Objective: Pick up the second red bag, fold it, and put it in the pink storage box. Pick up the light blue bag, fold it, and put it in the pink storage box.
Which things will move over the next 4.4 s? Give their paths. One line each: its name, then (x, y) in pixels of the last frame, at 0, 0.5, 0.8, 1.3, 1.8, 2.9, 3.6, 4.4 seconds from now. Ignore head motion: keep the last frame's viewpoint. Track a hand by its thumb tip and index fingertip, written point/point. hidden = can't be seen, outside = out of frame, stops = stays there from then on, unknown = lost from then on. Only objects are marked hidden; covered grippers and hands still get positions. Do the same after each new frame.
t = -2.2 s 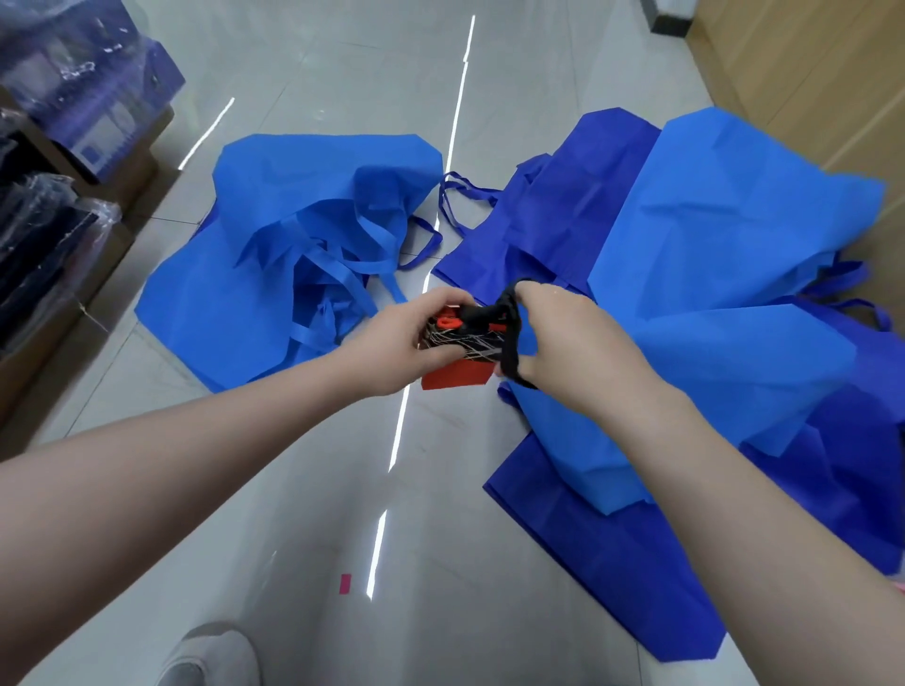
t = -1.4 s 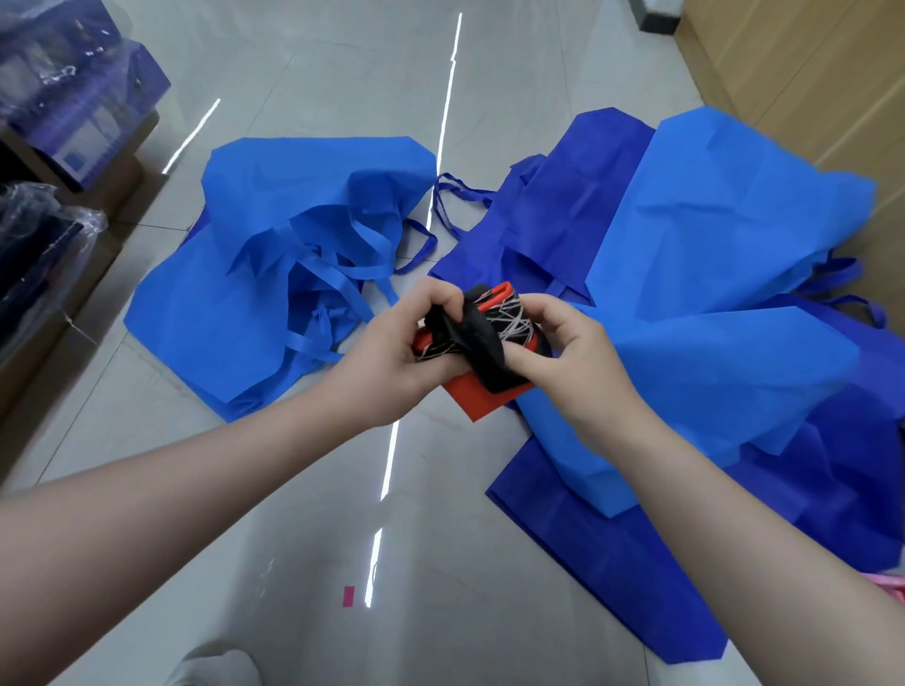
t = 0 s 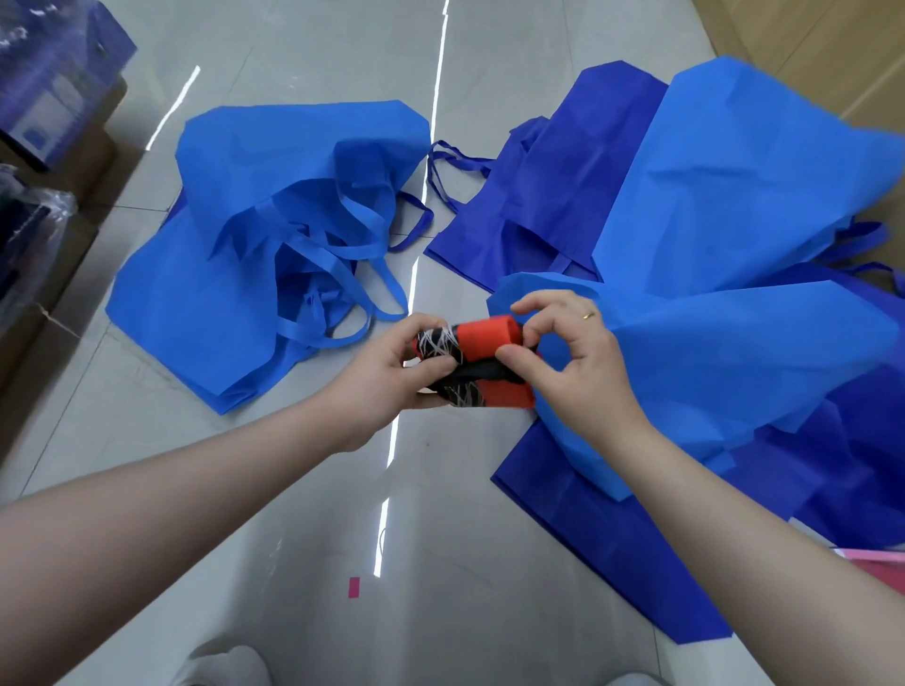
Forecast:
red bag with black handles and white pattern: (475, 362) (544, 349) (629, 389) (900, 561) (899, 597) (875, 584) stops
light blue tote bag: (693, 368) (693, 368) (693, 368) (693, 368) (693, 368) (693, 368) (693, 368) (670, 370)
left hand: (454, 358)/(461, 339) (521, 348)/(531, 332) (620, 364)/(629, 360) outside (837, 603)/(848, 561) (882, 579)/(899, 533) (487, 441)/(493, 429) (378, 244)/(385, 192)
right hand: (501, 342)/(527, 347) (539, 344)/(582, 334) (675, 353)/(665, 388) outside outside (871, 628)/outside (573, 458)/(571, 463) (505, 321)/(511, 277)

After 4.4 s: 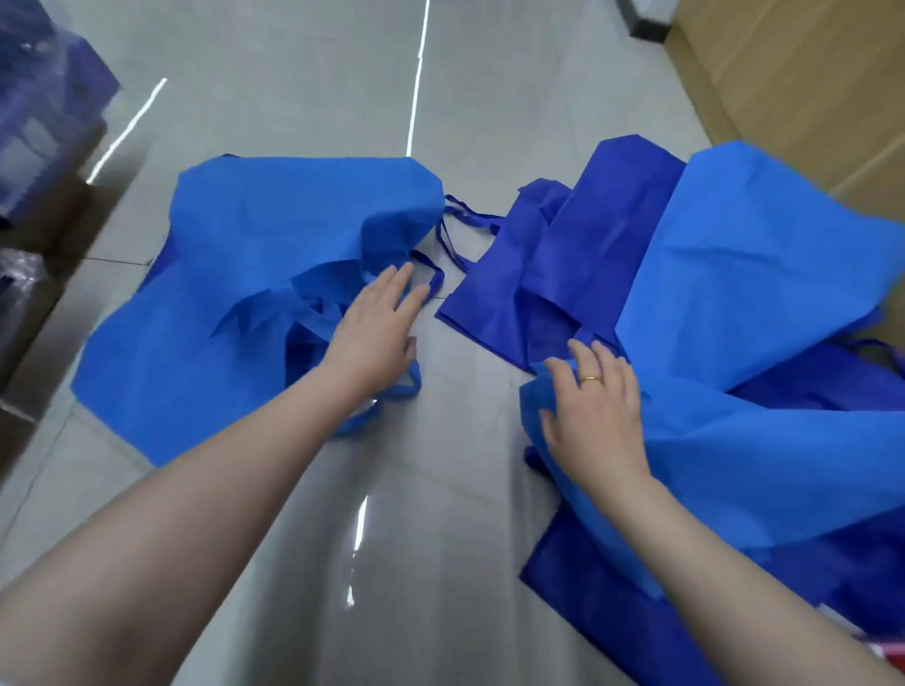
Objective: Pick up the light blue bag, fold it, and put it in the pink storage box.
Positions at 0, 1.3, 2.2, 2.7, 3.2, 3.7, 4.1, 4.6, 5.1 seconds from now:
light blue tote bag: (714, 467) (537, 591) (467, 567) (434, 572) (500, 603) (459, 672) (468, 646) (465, 663) (454, 601)
left hand: (408, 330)/(418, 274) (371, 467)/(379, 415) (404, 547)/(411, 547) (403, 393)/(377, 348) (396, 482)/(380, 509) (445, 542)/(435, 508) (419, 579)/(416, 543) (437, 548)/(427, 507) (299, 568)/(269, 504)
right hand: (549, 419)/(556, 372) (588, 490)/(640, 501) (553, 488)/(584, 462) (533, 517)/(525, 486) (632, 497)/(613, 460) (523, 539)/(477, 478) (527, 530)/(516, 488) (468, 461)/(462, 444) (541, 461)/(559, 406)

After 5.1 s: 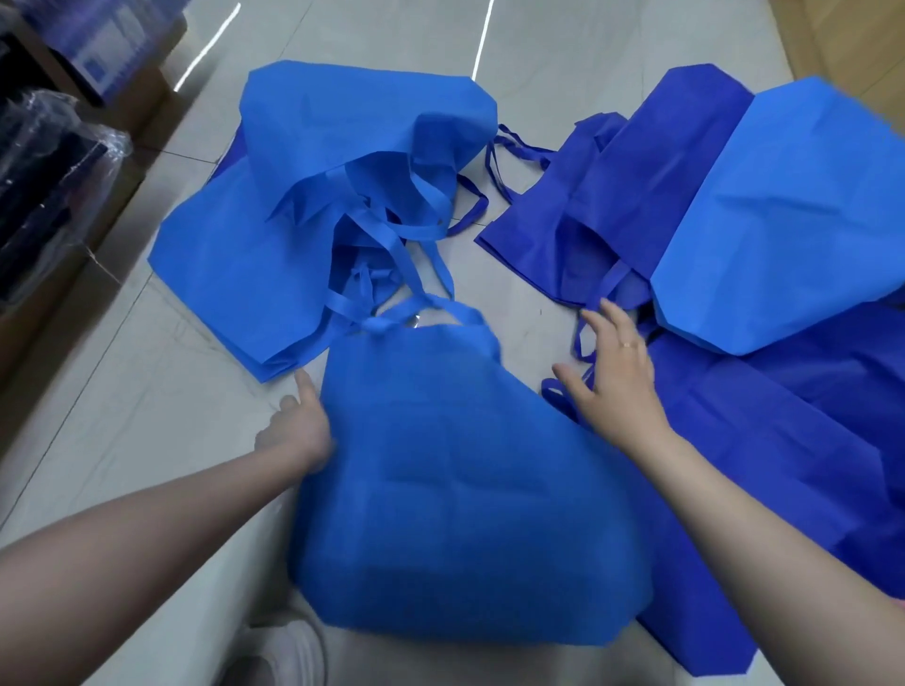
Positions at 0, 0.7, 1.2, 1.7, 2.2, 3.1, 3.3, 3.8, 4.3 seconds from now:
light blue tote bag: (460, 488) (441, 521) (420, 518) (443, 500) (427, 505) (441, 506) (436, 485) (443, 480) (443, 469)
left hand: (327, 430)/(306, 375) (475, 453)/(444, 421) (460, 473)/(418, 431) (456, 463)/(406, 421) (451, 464)/(425, 423) (563, 483)/(523, 402) (524, 488)/(522, 421) (575, 480)/(535, 420) (529, 499)/(524, 456)
right hand: (557, 360)/(581, 314) (528, 423)/(517, 412) (505, 478)/(478, 479) (550, 384)/(568, 409) (584, 481)/(552, 468) (542, 406)/(571, 428) (564, 414)/(577, 424) (581, 403)/(565, 410) (598, 415)/(588, 433)

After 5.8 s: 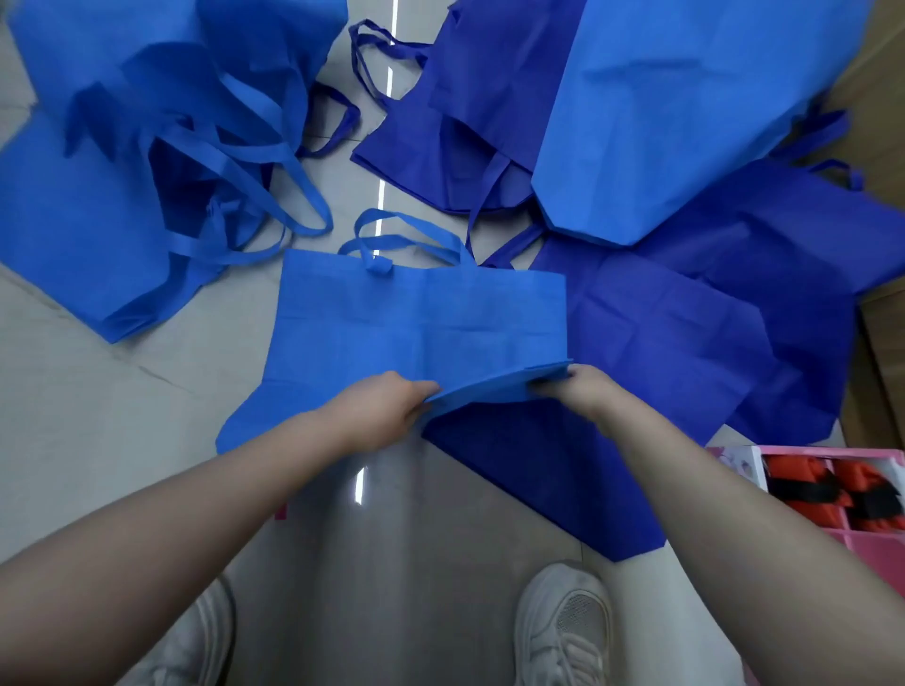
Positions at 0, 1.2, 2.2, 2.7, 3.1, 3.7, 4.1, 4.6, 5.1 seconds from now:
light blue tote bag: (410, 347) (429, 382) (431, 375) (430, 383) (430, 354) (424, 353) (420, 354) (429, 350) (435, 347)
left hand: (426, 396)/(434, 395) (401, 404)/(380, 335) (397, 394)/(375, 328) (379, 405)/(364, 351) (321, 395)/(330, 371) (315, 334)/(305, 328) (307, 355)/(319, 336) (312, 343)/(315, 333) (315, 332)/(330, 317)
right hand: (521, 383)/(540, 386) (460, 329)/(470, 328) (495, 402)/(500, 360) (416, 448)/(408, 375) (433, 371)/(443, 384) (437, 338)/(420, 316) (427, 339)/(411, 325) (391, 327)/(394, 279) (399, 326)/(403, 288)

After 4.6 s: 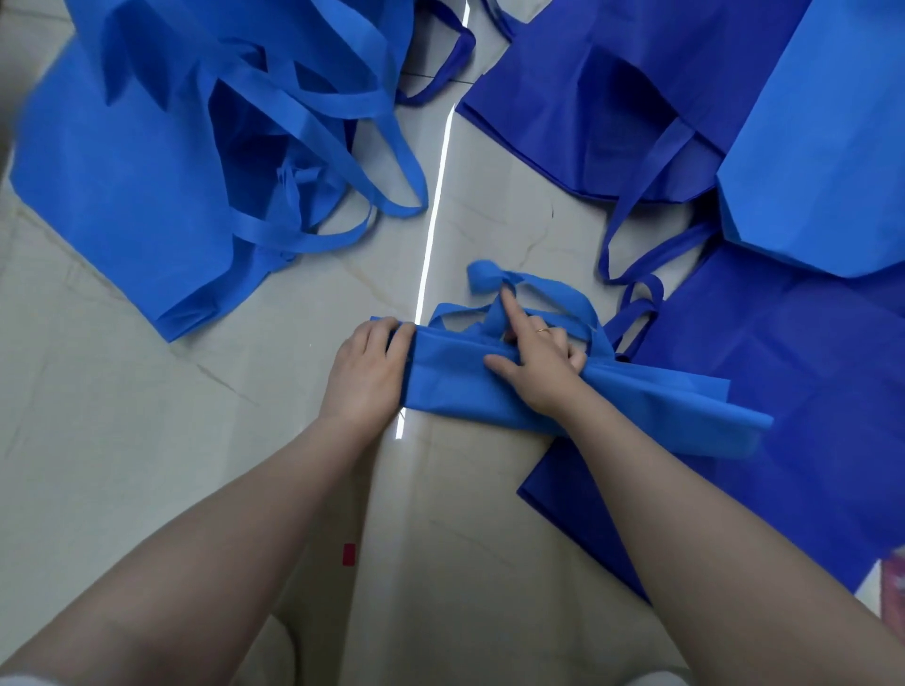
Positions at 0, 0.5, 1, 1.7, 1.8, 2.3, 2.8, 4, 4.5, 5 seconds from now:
light blue tote bag: (537, 385) (545, 382) (539, 387) (538, 394) (525, 400) (487, 410) (477, 383) (490, 396) (488, 399) (489, 439)
left hand: (395, 361)/(396, 342) (400, 349)/(417, 327) (501, 400)/(474, 345) (525, 391)/(494, 348) (548, 404)/(491, 353) (512, 477)/(491, 384) (492, 483)/(488, 419) (485, 478)/(497, 368) (486, 475)/(493, 371) (484, 479)/(433, 355)
right hand: (491, 348)/(501, 284) (500, 345)/(509, 295) (596, 415)/(602, 373) (628, 401)/(653, 399) (620, 422)/(640, 439) (553, 514)/(570, 496) (547, 493)/(563, 511) (512, 351)/(509, 324) (493, 316)/(511, 242) (516, 390)/(508, 382)

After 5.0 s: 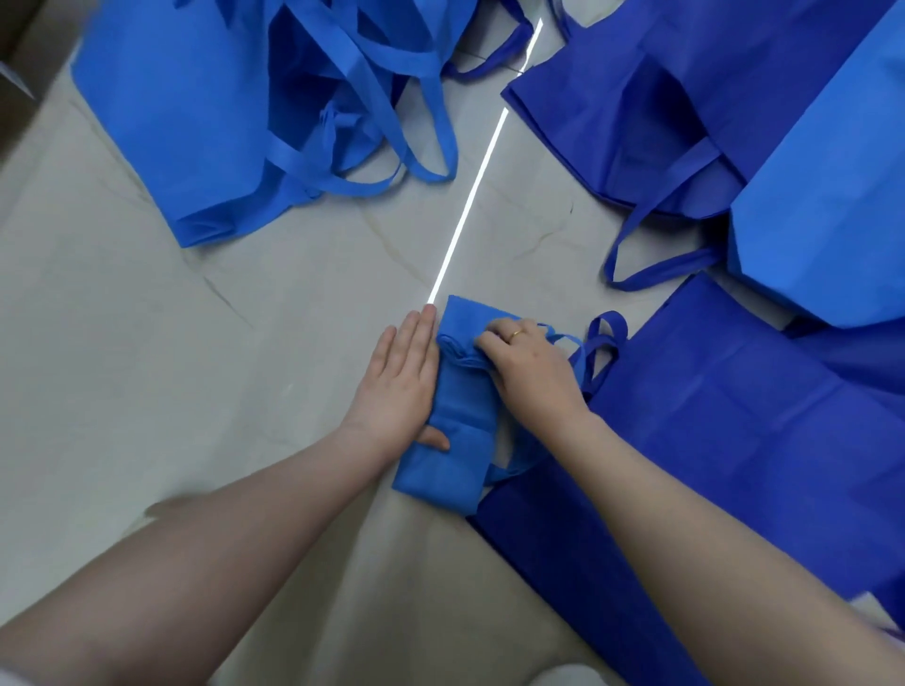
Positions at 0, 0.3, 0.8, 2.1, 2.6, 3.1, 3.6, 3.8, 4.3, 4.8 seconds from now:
light blue tote bag: (464, 406) (462, 406) (464, 405) (464, 411) (461, 412) (463, 404) (486, 367) (487, 365) (453, 366) (412, 290)
left hand: (451, 444)/(428, 314) (445, 460)/(452, 354) (457, 437)/(481, 345) (454, 438)/(485, 359) (455, 435)/(485, 367) (457, 401)/(484, 373) (472, 358)/(477, 289) (479, 344)/(497, 306) (430, 346)/(444, 318) (351, 251)/(369, 226)
right hand: (500, 366)/(493, 356) (496, 404)/(488, 363) (567, 370)/(557, 372) (590, 415)/(608, 353) (532, 436)/(541, 399) (449, 507)/(466, 455) (517, 348)/(546, 353) (517, 341)/(554, 341) (541, 387)/(574, 365) (408, 316)/(470, 283)

